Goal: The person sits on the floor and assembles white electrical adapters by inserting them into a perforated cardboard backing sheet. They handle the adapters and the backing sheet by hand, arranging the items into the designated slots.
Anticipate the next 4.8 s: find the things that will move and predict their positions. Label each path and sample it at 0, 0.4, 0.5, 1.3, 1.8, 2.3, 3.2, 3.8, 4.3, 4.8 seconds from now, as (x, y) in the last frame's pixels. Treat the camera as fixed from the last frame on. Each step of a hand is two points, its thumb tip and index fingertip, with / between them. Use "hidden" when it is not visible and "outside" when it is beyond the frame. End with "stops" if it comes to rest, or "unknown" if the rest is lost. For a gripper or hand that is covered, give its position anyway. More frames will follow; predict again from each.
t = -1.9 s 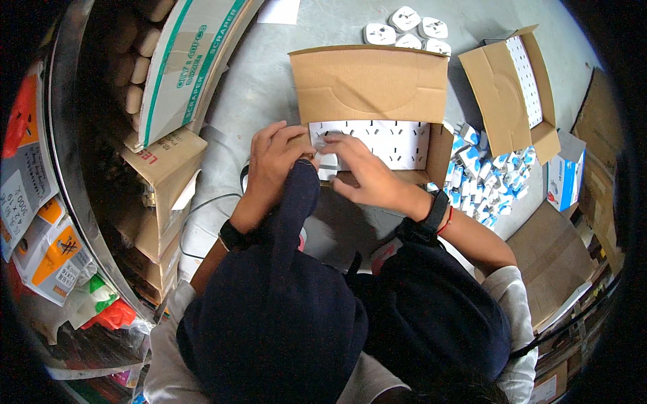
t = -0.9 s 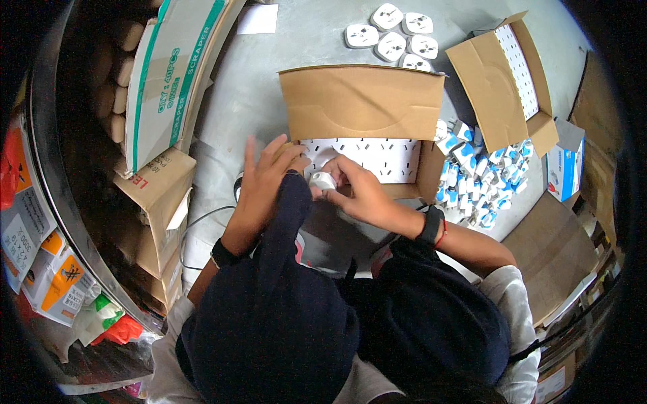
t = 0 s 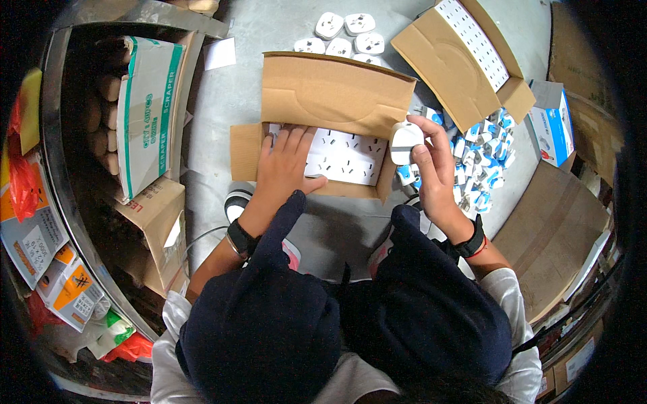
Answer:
white plug adapter with grey stripe: (406, 143) (355, 181) (354, 174) (298, 178) (301, 181) (296, 180) (304, 180) (309, 180) (317, 179) (298, 177)
left hand: (321, 181)/(311, 128) (318, 169)/(312, 130) (311, 169)/(306, 135) (281, 164)/(266, 155) (287, 171)/(267, 155) (287, 170)/(267, 154) (283, 175)/(262, 156) stops
right hand: (414, 147)/(409, 121) (366, 181)/(355, 161) (363, 177)/(356, 157) (309, 176)/(303, 162) (315, 181)/(307, 168) (309, 176)/(296, 165) (318, 180)/(306, 169) (324, 182)/(311, 177) (323, 186)/(306, 178) (307, 180)/(299, 162)

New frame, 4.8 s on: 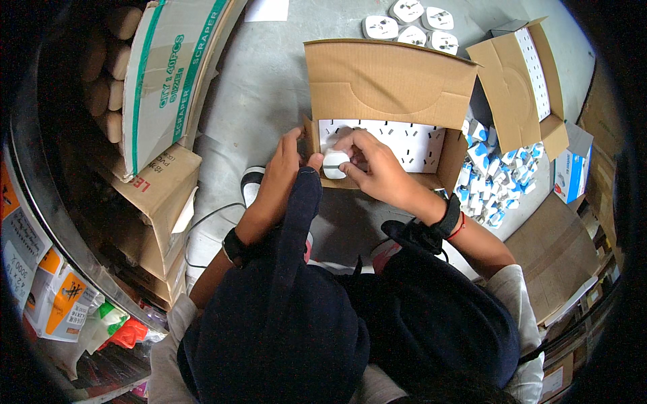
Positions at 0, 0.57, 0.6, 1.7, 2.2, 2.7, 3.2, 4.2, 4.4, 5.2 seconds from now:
blue and white cardboard box with brown interior: (384, 122) (384, 125) (383, 125) (375, 122) (412, 166) (435, 142) (421, 111) (433, 111) (382, 90) (396, 167)
white perforated cardboard backing sheet: (386, 144) (386, 146) (385, 147) (359, 142) hidden hidden hidden hidden (397, 164) (411, 211)
white plug adapter with grey stripe: (336, 164) (334, 163) (334, 163) (314, 166) (341, 160) (365, 155) (386, 151) (407, 168) (416, 180) (459, 242)
left hand: (317, 157)/(296, 133) (326, 166)/(297, 130) (326, 166)/(296, 131) (317, 172)/(276, 125) (337, 233)/(330, 214) (365, 213)/(356, 205) (349, 170)/(288, 118) (360, 168)/(343, 132) (311, 134)/(219, 71) (331, 173)/(285, 121)
right hand: (345, 169)/(341, 148) (343, 162)/(359, 152) (343, 163)/(359, 152) (388, 154)/(398, 127) (352, 193)/(349, 177) (359, 189)/(353, 175) (388, 152)/(377, 141) (407, 158)/(405, 139) (436, 174)/(430, 171) (439, 242)/(455, 248)

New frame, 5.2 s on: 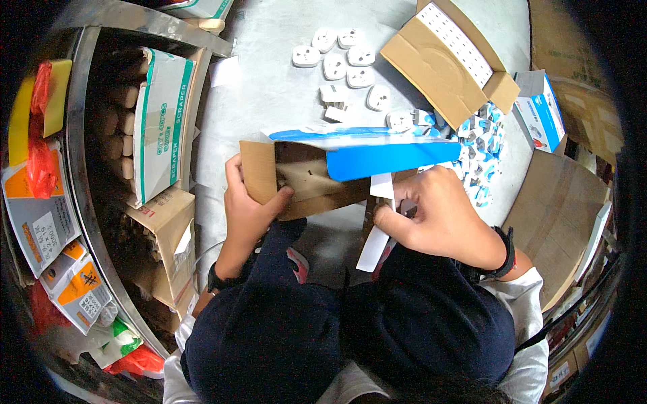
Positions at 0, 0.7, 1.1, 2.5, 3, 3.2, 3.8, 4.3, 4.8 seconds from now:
blue and white cardboard box with brown interior: (339, 167) (315, 153) (333, 170) (300, 93) stops
white perforated cardboard backing sheet: (349, 192) (412, 179) (479, 199) (484, 189) (370, 121) (359, 142) (354, 155) (341, 168) (336, 170)
white plug adapter with grey stripe: (406, 208) hidden hidden (546, 190) (450, 136) (441, 148) (443, 142) (439, 149) (436, 155)
left hand: (290, 187)/(248, 155) (264, 167)/(227, 153) (291, 192)/(284, 175) (446, 290)/(466, 153) (333, 142)/(288, 85) (307, 156)/(280, 126) (294, 142)/(264, 105) (232, 126)/(280, 109) (244, 121)/(277, 123)
right hand: (383, 211)/(408, 217) (544, 201)/(548, 181) (608, 208)/(609, 182) (538, 177)/(530, 151) (431, 125)/(420, 111) (421, 147)/(415, 131) (423, 144)/(417, 103) (419, 177)/(417, 135) (413, 185)/(409, 154)

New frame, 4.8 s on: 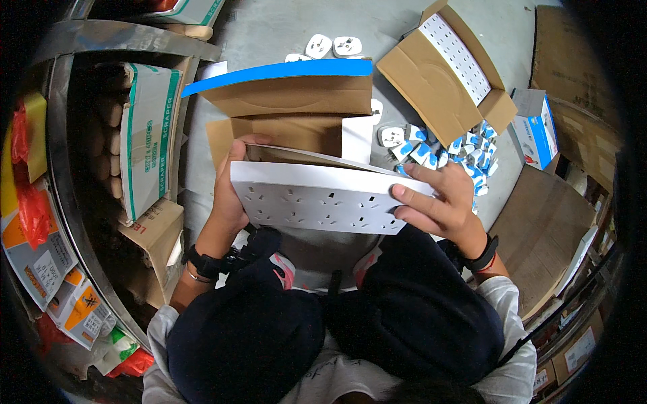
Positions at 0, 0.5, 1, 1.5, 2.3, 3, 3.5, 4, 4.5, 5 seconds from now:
white perforated cardboard backing sheet: (323, 194) (329, 181) (331, 181) (324, 183) (339, 161) (360, 189) (349, 178) (348, 185) (326, 176) (319, 178)
white plug adapter with grey stripe: (424, 180) (421, 185) (430, 186) (425, 199) (419, 194) (450, 187) (431, 180) (430, 180) (420, 180) (413, 185)
left hand: (232, 138)/(266, 138) (223, 142)/(252, 143) (225, 141)/(255, 137) (209, 139)/(242, 129) (276, 183)/(257, 131) (292, 225)/(283, 215) (311, 228)/(293, 212) (311, 257)/(274, 228) (251, 208)/(214, 182) (242, 156)/(247, 113)
right hand: (398, 211)/(397, 185) (402, 181)/(411, 143) (413, 179)/(421, 146) (406, 197)/(415, 176) (410, 166)/(404, 149) (455, 142)/(443, 115) (438, 149)/(430, 121) (433, 149)/(430, 123) (416, 146)/(413, 138) (393, 157)/(383, 141)

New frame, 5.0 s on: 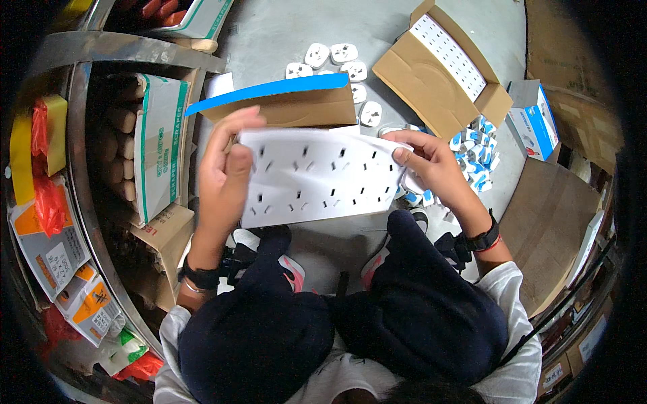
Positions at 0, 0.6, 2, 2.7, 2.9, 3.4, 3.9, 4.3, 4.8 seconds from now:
white perforated cardboard backing sheet: (321, 176) (303, 161) (339, 169) (349, 136) (351, 140) (346, 139) (320, 133) (306, 120) (315, 126)
white plug adapter with grey stripe: (413, 181) (381, 212) (425, 154) (346, 169) (336, 186) (326, 191) (265, 184) (239, 176) (264, 177)
white plug adapter with grey stripe: (371, 113) (371, 113) (371, 113) hidden hidden hidden hidden hidden (425, 101)
left hand: (248, 154)/(252, 118) (308, 215)/(307, 144) (301, 185)/(297, 136) (302, 150)/(305, 137) (301, 148)/(307, 135) (306, 151)/(308, 139) (262, 164)/(261, 136) (227, 150)/(239, 126) (260, 156)/(254, 125)
right hand: (392, 154)/(382, 140) (357, 183)/(342, 186) (422, 122)/(406, 122) (346, 187)/(344, 148) (332, 203)/(328, 162) (325, 207)/(331, 168) (396, 142)/(395, 123) (375, 129)/(375, 103) (413, 107)/(426, 88)

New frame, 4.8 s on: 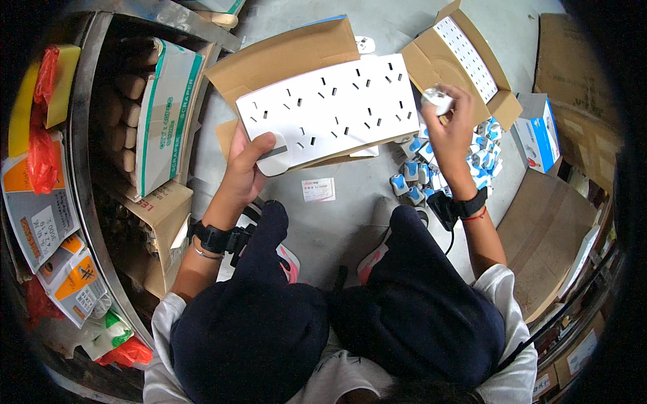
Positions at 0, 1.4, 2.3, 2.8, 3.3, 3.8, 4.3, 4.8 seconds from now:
white perforated cardboard backing sheet: (329, 111) (343, 116) (351, 124) (346, 124) (316, 82) (319, 88) (327, 106) (337, 111)
white plug adapter with grey stripe: (272, 159) (309, 166) (312, 177) (304, 170) (246, 146) (254, 150) (271, 154) (286, 163)
white plug adapter with grey stripe: (437, 101) (355, 147) (347, 163) (337, 158) (275, 129) (283, 135) (304, 144) (320, 154)
white plug adapter with grey stripe: hidden hidden hidden hidden (396, 132) (405, 126) (431, 120) (365, 148)
left hand: (271, 135)/(266, 106) (312, 146)/(287, 109) (323, 170)/(294, 119) (327, 159)/(292, 120) (254, 120)/(252, 98) (266, 126)/(255, 100) (292, 138)/(266, 105) (311, 155)/(275, 111)
right hand: (426, 104)/(440, 87) (342, 166)/(354, 127) (352, 168)/(357, 161) (349, 166)/(364, 166) (393, 132)/(397, 105) (397, 134)/(411, 115) (420, 125)/(430, 99) (362, 164)/(359, 128)

